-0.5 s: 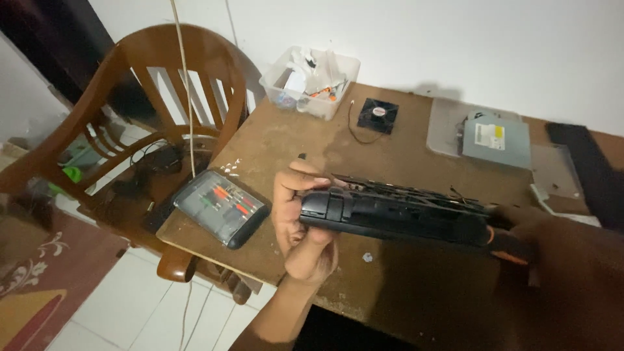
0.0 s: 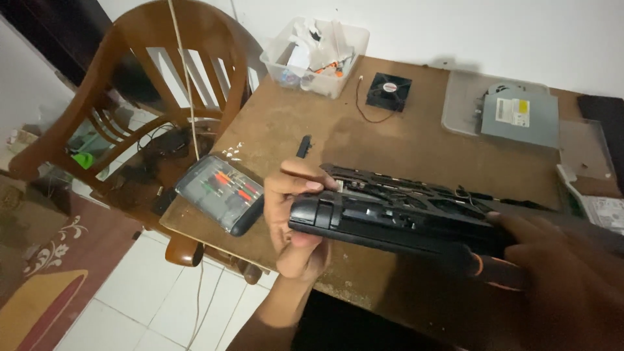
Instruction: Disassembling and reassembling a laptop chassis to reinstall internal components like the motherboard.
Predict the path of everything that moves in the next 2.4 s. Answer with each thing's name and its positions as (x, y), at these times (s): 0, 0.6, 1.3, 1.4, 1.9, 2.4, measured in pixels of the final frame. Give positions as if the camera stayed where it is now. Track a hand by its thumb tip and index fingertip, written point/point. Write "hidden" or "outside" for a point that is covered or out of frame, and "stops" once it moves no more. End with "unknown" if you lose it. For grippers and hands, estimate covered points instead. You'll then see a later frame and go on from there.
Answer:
black laptop chassis: (429, 222) (428, 235) (435, 246) (433, 245) (405, 245) (429, 237)
black and orange screwdriver: (489, 270) (473, 292) (391, 337) (352, 315) (325, 274) (330, 263)
left hand: (302, 236)/(314, 192) (306, 266)/(323, 230) (306, 280)/(317, 238) (310, 267)/(308, 235) (281, 245)/(301, 234) (288, 249)/(310, 224)
right hand: (487, 274)/(498, 278) (457, 305)/(483, 304) (398, 319)/(411, 312) (340, 267)/(350, 253) (341, 244)/(332, 267) (365, 261)/(350, 259)

